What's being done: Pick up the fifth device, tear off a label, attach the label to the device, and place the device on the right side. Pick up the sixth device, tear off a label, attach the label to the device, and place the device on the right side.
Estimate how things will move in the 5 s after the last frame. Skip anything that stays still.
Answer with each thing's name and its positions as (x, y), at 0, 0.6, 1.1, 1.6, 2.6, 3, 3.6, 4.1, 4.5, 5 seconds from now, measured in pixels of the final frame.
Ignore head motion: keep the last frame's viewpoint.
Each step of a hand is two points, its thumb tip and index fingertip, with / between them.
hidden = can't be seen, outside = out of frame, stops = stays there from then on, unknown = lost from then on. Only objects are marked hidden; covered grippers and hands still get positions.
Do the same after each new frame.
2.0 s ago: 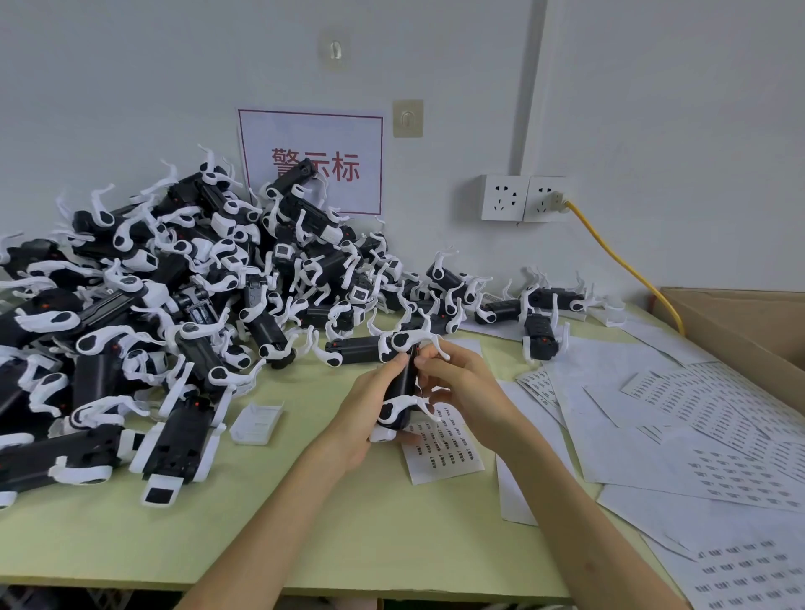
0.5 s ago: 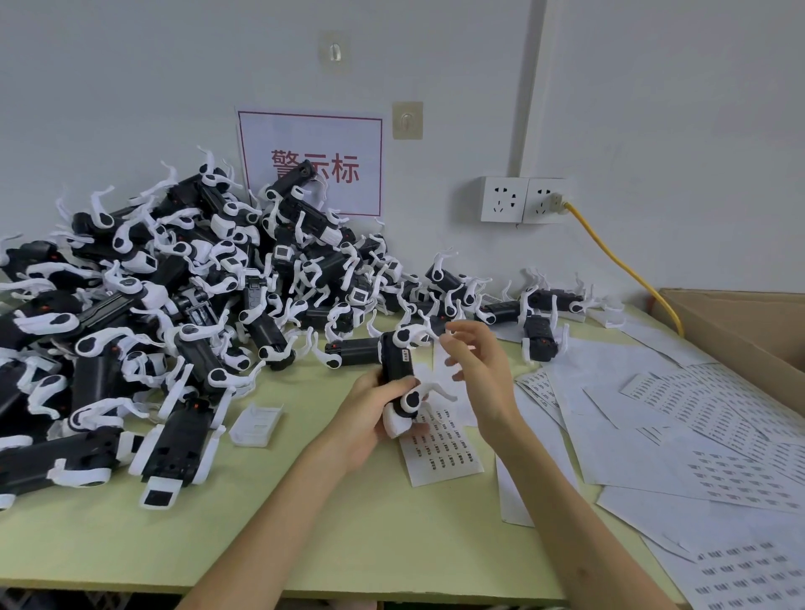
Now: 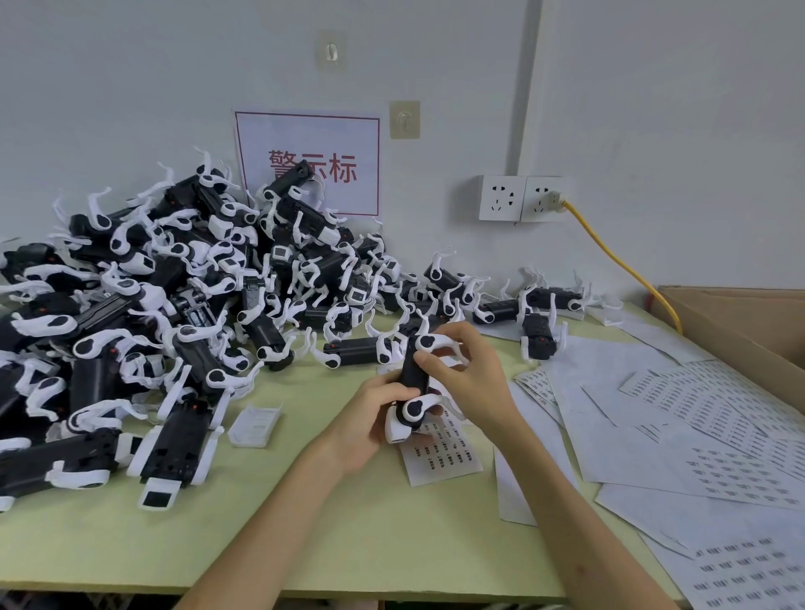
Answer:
black and white robot dog toy: (414, 375) (417, 358) (418, 377) (397, 373) (778, 374) (773, 409) outside (722, 303) hidden hidden
left hand: (420, 394)/(440, 383) (407, 368)/(418, 358) (410, 369)/(410, 368) (347, 357)/(373, 367) (370, 355)/(392, 368) (408, 397)/(419, 404) (414, 408)/(427, 415) stops
right hand: (418, 352)/(431, 342) (439, 341)/(439, 330) (428, 344)/(443, 351) (433, 360)/(413, 361) (594, 342)/(571, 318) (587, 307)/(584, 295) (752, 391)/(761, 374) (727, 276)/(717, 278) (737, 289)/(716, 281) (449, 361)/(436, 352)

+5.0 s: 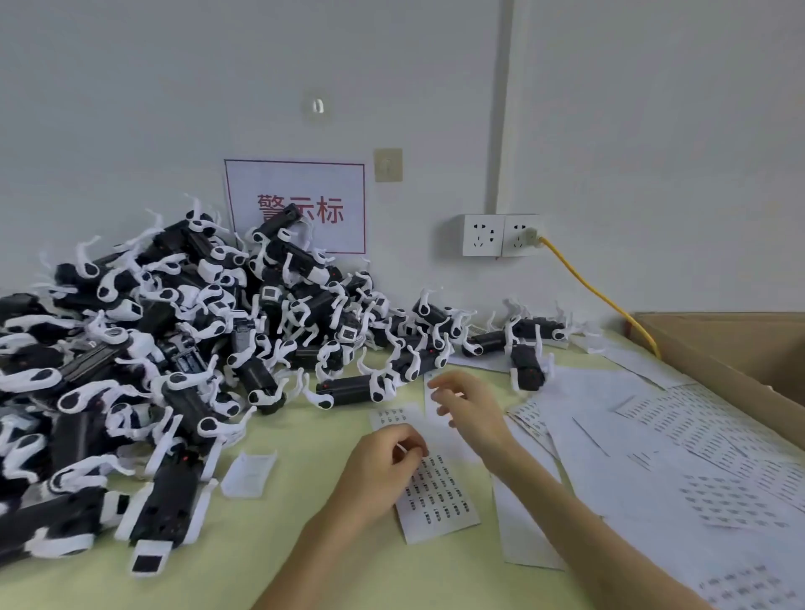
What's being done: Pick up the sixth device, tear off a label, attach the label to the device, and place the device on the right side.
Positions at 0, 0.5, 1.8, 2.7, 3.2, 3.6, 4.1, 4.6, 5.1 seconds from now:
black and white robot dog toy: hidden hidden (382, 382) (424, 373) (424, 377) (423, 379) (423, 374) (418, 392) (386, 413)
black and white robot dog toy: hidden hidden hidden (281, 466) (299, 424) (309, 406) (302, 412) stops
black and white robot dog toy: (170, 497) (170, 497) (170, 497) (148, 534) (239, 431) (209, 438) (195, 449) stops
small white barcode label stack: (248, 475) (248, 475) (248, 475) (248, 475) (332, 416) (322, 439) stops
left hand: (415, 452)/(427, 458) (339, 362)/(325, 348) (370, 332)/(349, 356) outside/(227, 552) (334, 437)/(310, 399) (328, 448)/(294, 375) (418, 425)/(419, 421) (392, 398)/(413, 416) (370, 386)/(403, 409)
right hand: (441, 398)/(428, 389) (417, 425)/(402, 421) (383, 443)/(399, 373) (435, 383)/(442, 370) (436, 384)/(443, 373) (433, 384)/(440, 381) (453, 362)/(441, 378) (439, 377)/(427, 442) (404, 413)/(417, 421)

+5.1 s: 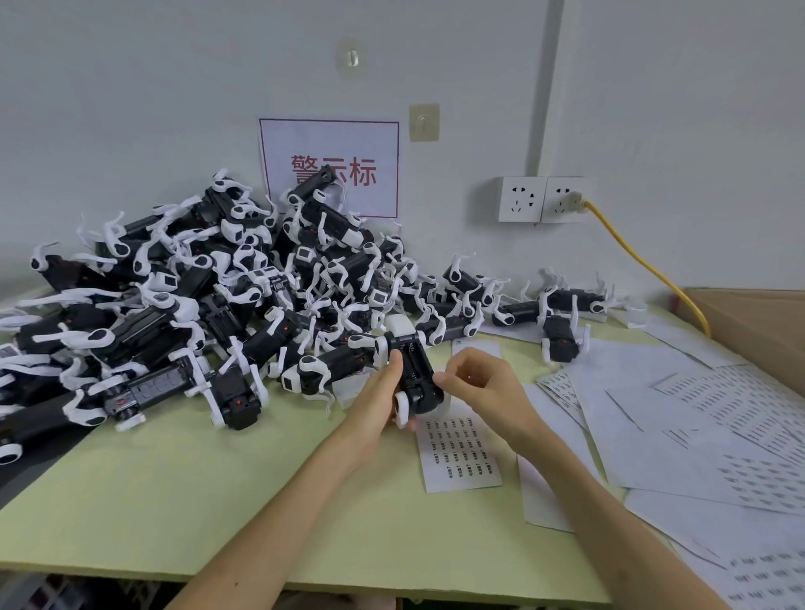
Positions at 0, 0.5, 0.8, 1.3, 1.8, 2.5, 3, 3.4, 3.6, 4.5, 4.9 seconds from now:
black and white robot dog toy: (414, 374) (441, 382) (445, 387) (429, 382) (402, 359) (401, 386) (404, 386) (397, 381) (396, 381) (399, 383) (390, 377)
small white sheet of printed labels: (455, 444) (455, 444) (455, 444) (455, 444) (455, 444) (470, 401) (468, 413) (460, 421) (459, 423) (452, 417) (452, 419)
left hand: (399, 346)/(431, 372) (435, 379)/(449, 378) (442, 379)/(456, 381) (421, 362)/(444, 386) (398, 349)/(421, 360) (438, 392)/(437, 386) (435, 389)/(446, 371) (431, 380)/(435, 374) (428, 378)/(434, 373) (439, 395)/(439, 377) (425, 375)/(420, 367)
right hand: (432, 374)/(445, 383) (434, 370)/(452, 379) (440, 358)/(458, 379) (444, 361)/(441, 390) (444, 391)/(448, 365) (461, 362)/(465, 334) (443, 377)/(445, 373) (432, 389)/(438, 379) (434, 388)/(440, 379) (463, 364)/(455, 370) (476, 366)/(461, 337)

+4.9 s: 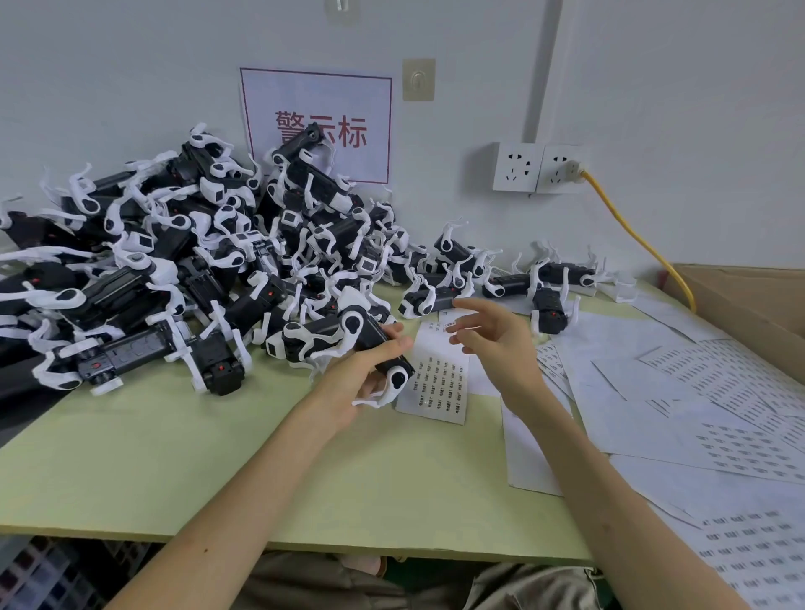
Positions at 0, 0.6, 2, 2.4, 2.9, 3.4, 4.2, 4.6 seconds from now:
black and white robot dog toy: (377, 343) (385, 347) (389, 340) (433, 309) (449, 373) (413, 340) (425, 348) (424, 348)
left hand: (413, 341)/(408, 334) (423, 344)/(439, 336) (371, 306)/(410, 310) (431, 375)/(424, 328) (436, 351)/(452, 365) (419, 341)/(425, 346) (427, 359)/(424, 353) (431, 359)/(427, 351)
right hand: (465, 334)/(451, 304) (442, 343)/(437, 315) (404, 366)/(417, 306) (468, 310)/(460, 296) (455, 320)/(448, 290) (497, 291)/(481, 300) (438, 332)/(437, 336) (437, 330)/(435, 335)

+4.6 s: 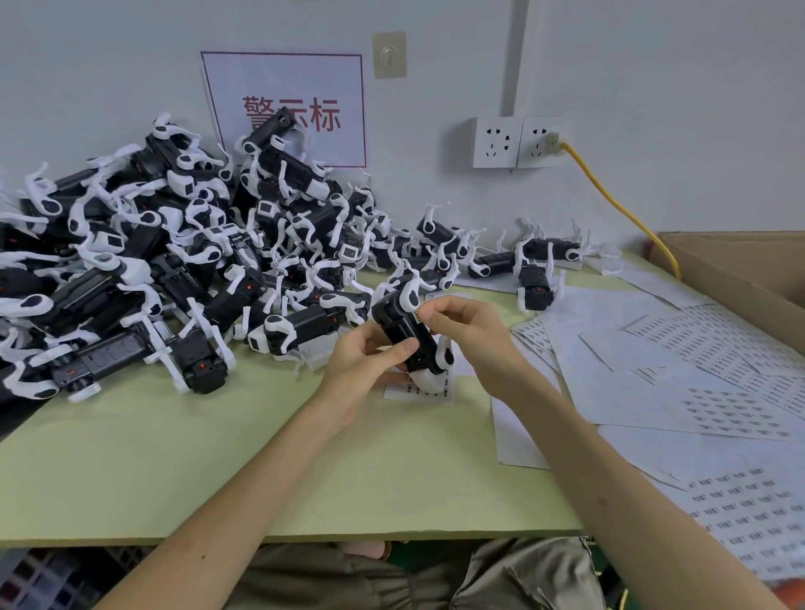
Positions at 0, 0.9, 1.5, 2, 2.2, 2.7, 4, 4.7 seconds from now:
black and white robot dog toy: (407, 332) (408, 334) (408, 335) (377, 342) (380, 342) (384, 348) (382, 354) (500, 299)
left hand: (416, 343)/(411, 335) (413, 342)/(409, 333) (407, 338)/(419, 329) (365, 320)/(396, 328) (374, 310)/(401, 331) (386, 320)/(402, 337) (380, 325)/(400, 328) (348, 293)/(431, 324)
right hand: (420, 313)/(418, 319) (419, 313)/(420, 317) (415, 311)/(432, 328) (444, 299)/(439, 317) (443, 301)/(438, 320) (444, 303)/(440, 321) (448, 302)/(442, 314) (528, 285)/(523, 288)

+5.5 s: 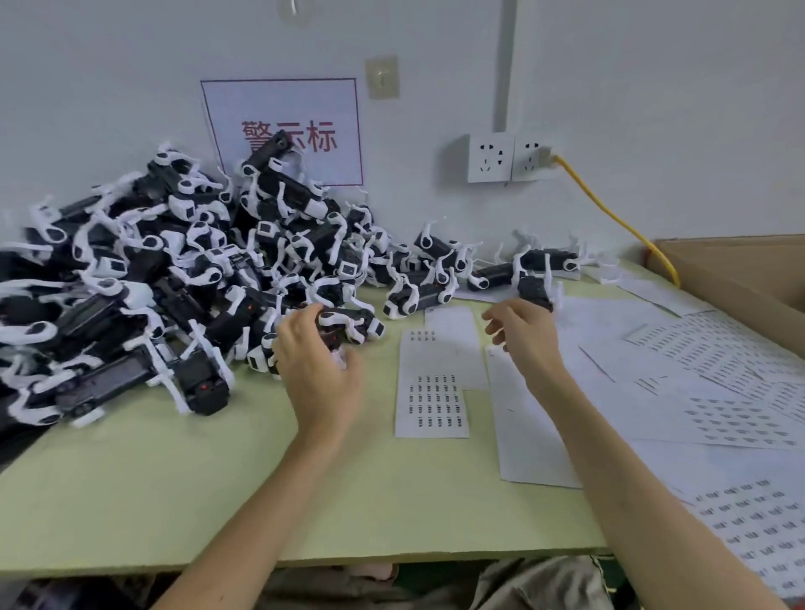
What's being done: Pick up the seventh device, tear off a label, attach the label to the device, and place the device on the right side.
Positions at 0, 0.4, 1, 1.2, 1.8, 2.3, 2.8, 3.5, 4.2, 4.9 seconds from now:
black and white robot dog toy: (302, 343) (298, 349) (394, 350) (406, 329) (433, 297) (397, 329) (424, 353) (396, 331) (348, 341) (359, 357)
small white sheet of printed labels: (431, 385) (431, 385) (431, 385) (431, 385) (431, 385) (431, 385) (431, 385) (431, 385) (430, 384) (414, 373)
left hand: (348, 350)/(324, 311) (328, 359)/(308, 338) (407, 357)/(405, 327) (400, 345)/(403, 315) (367, 341)/(368, 362) (390, 328)/(403, 345) (419, 361)/(429, 354) (392, 331)/(406, 325) (360, 318)/(376, 333) (404, 364)/(387, 354)
right hand: (499, 315)/(485, 323) (476, 322)/(463, 333) (412, 337)/(385, 346) (420, 334)/(400, 333) (437, 327)/(442, 288) (394, 373)/(397, 314) (412, 333)/(426, 332) (427, 342)/(413, 324) (435, 363)/(429, 324) (426, 343)/(417, 335)

